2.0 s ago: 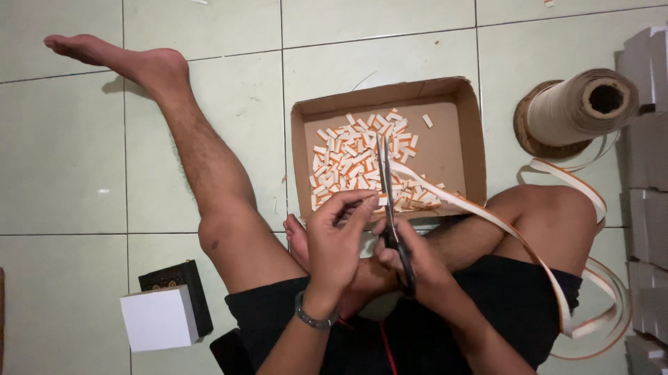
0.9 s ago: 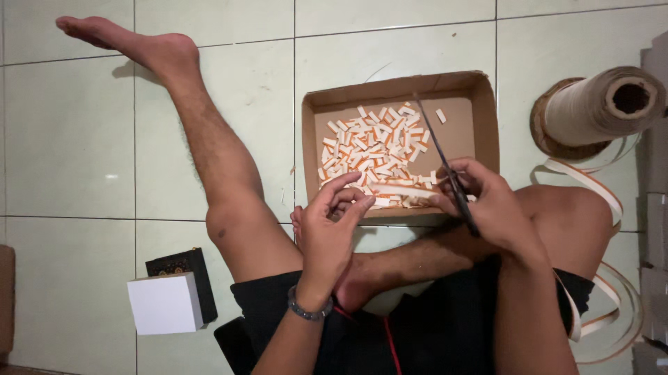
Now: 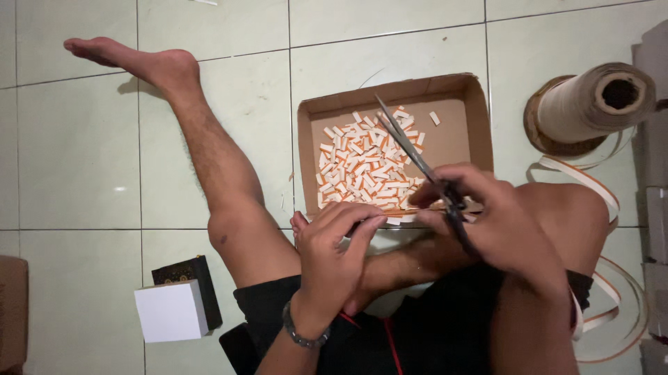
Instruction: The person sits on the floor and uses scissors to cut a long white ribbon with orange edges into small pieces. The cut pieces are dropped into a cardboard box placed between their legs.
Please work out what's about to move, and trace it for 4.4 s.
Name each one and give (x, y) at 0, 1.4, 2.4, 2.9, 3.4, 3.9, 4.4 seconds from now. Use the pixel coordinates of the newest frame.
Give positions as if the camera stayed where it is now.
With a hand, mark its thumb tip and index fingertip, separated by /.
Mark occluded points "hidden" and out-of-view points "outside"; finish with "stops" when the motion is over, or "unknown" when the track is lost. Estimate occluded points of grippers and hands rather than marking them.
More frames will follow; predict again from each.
black-handled scissors: (438, 185) (456, 200) (478, 210) (402, 264) (410, 232) stops
long white ribbon with orange edges: (405, 213) (540, 272) (417, 211) (507, 201) (537, 204) (532, 205) (529, 199)
small cut piece of white and orange ribbon: (392, 220) (393, 222) (390, 210) (378, 191) (401, 207) stops
left hand: (379, 215)/(381, 218) (387, 224)/(381, 203) (378, 212)/(384, 212) (363, 195)/(365, 194) (388, 213)/(389, 210) stops
right hand: (419, 218)/(426, 188) (408, 228)/(432, 197) (436, 211)/(475, 167) (392, 316)/(383, 290) (386, 284)/(375, 237) (387, 286)/(381, 213) (375, 280)/(381, 250)

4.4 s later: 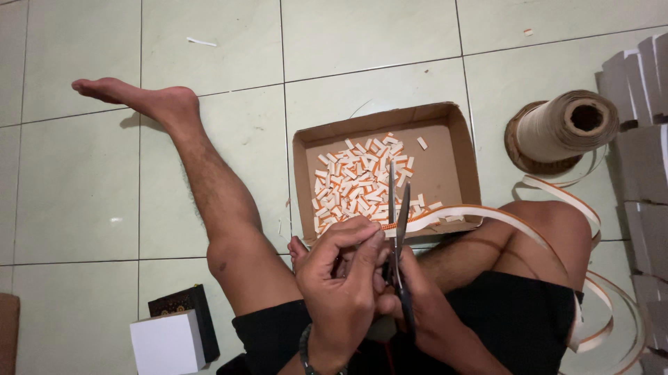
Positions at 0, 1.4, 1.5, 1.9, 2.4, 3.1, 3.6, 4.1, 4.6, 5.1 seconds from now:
black-handled scissors: (398, 250) (412, 188) (413, 190) (433, 172) (439, 187) (438, 197) (443, 210) (460, 217) (458, 224) (464, 216)
long white ribbon with orange edges: (503, 217) (517, 241) (519, 242) (400, 196) (393, 214) (521, 273) (520, 273) (531, 283) (531, 285) (537, 285)
small cut piece of white and orange ribbon: (388, 230) (373, 220) (373, 222) (371, 223) (369, 224) (386, 230) (388, 236) (396, 239) (396, 246) (396, 238)
left hand: (377, 237)/(379, 236) (361, 220)/(322, 185) (366, 223)/(320, 187) (368, 219)/(364, 208) (360, 215)/(355, 199) (377, 230)/(381, 224) (377, 235)/(383, 231) (387, 242)/(390, 233) (386, 246)/(393, 241) (386, 243)/(392, 241)
right hand: (370, 301)/(374, 271) (426, 214)/(424, 185) (426, 213)/(424, 188) (416, 203)/(425, 175) (418, 218)/(432, 192) (400, 230)/(419, 208) (399, 238)/(422, 213) (408, 247)/(427, 219) (408, 251)/(427, 227) (419, 255)/(441, 209)

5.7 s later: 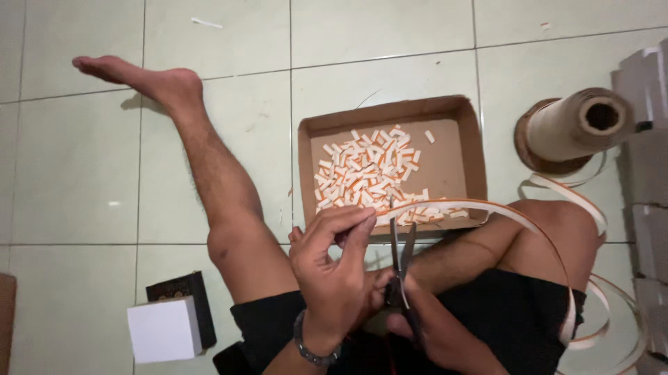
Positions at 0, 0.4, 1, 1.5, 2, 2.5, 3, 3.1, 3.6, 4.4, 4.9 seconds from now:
black-handled scissors: (400, 276) (400, 248) (398, 249) (398, 241) (397, 234) (429, 186) (452, 181) (455, 182) (463, 197) (443, 191) (456, 199)
long white ribbon with orange edges: (506, 211) (521, 211) (518, 209) (512, 211) (497, 228) (520, 265) (412, 197) (411, 193) (411, 215) (402, 212) (400, 228)
small cut piece of white and orange ribbon: (382, 218) (392, 224) (394, 226) (393, 225) (390, 219) (378, 212) (374, 208) (377, 209) (376, 209) (389, 223) (393, 230)
left hand: (368, 219)/(373, 217) (379, 226)/(383, 225) (381, 228)/(385, 227) (380, 228)/(385, 229) (380, 218)/(382, 212) (367, 209)/(342, 174) (367, 205)/(366, 196) (366, 207)/(359, 185) (364, 206)/(360, 188) (377, 217)/(380, 210) (380, 227)/(387, 223)
right hand: (390, 320)/(376, 297) (390, 303)/(371, 260) (382, 301)/(373, 245) (372, 300)/(378, 270) (385, 284)/(376, 259) (443, 213)/(445, 193) (436, 204)/(453, 180) (439, 205)/(458, 182) (441, 224)/(454, 200) (416, 220)/(431, 195) (415, 227)/(434, 208)

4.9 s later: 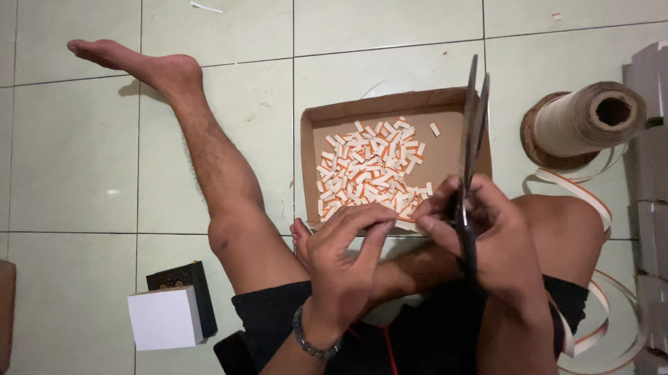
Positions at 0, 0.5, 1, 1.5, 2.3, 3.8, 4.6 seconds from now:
black-handled scissors: (464, 193) (479, 212) (487, 219) (491, 230) (467, 209) (401, 235) (401, 229)
long white ribbon with orange edges: (407, 222) (414, 235) (421, 241) (421, 246) (417, 237) (516, 213) (513, 214)
small cut piece of white and orange ribbon: (401, 224) (408, 235) (414, 243) (414, 247) (411, 237) (395, 214) (392, 215)
left hand: (387, 220)/(394, 216) (399, 236)/(404, 230) (405, 241)/(407, 239) (407, 245)/(409, 237) (402, 231)/(409, 233) (383, 215)/(386, 211) (377, 216)/(383, 212)
right hand: (422, 221)/(441, 202) (423, 248)/(453, 215) (428, 250)/(455, 223) (429, 255)/(456, 233) (426, 237)/(449, 201) (384, 283)/(379, 256) (378, 271)/(377, 259)

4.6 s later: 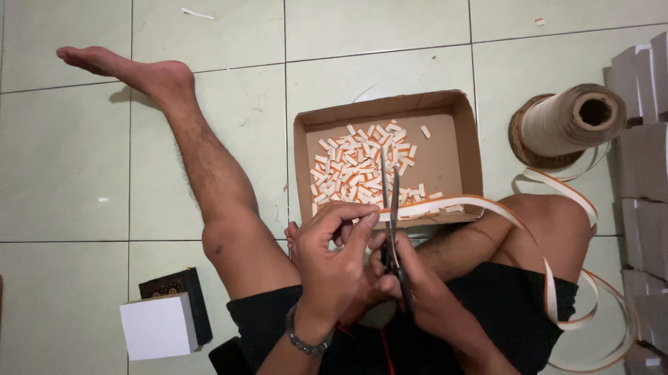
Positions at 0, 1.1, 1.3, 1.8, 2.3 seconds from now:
black-handled scissors: (394, 229) (409, 167) (401, 171) (423, 174) (436, 180)
long white ribbon with orange edges: (501, 211) (508, 236) (507, 238) (509, 250) (395, 210)
small cut piece of white and orange ribbon: (384, 216) (372, 203) (372, 207) (370, 209) (382, 210)
left hand: (369, 216)/(375, 212) (358, 204)/(363, 193) (361, 204)/(366, 201) (363, 206)/(362, 201) (372, 206)/(375, 205)
right hand: (372, 271)/(371, 259) (422, 192)/(422, 168) (414, 194)/(414, 170) (401, 196)/(410, 170) (410, 213)/(420, 186)

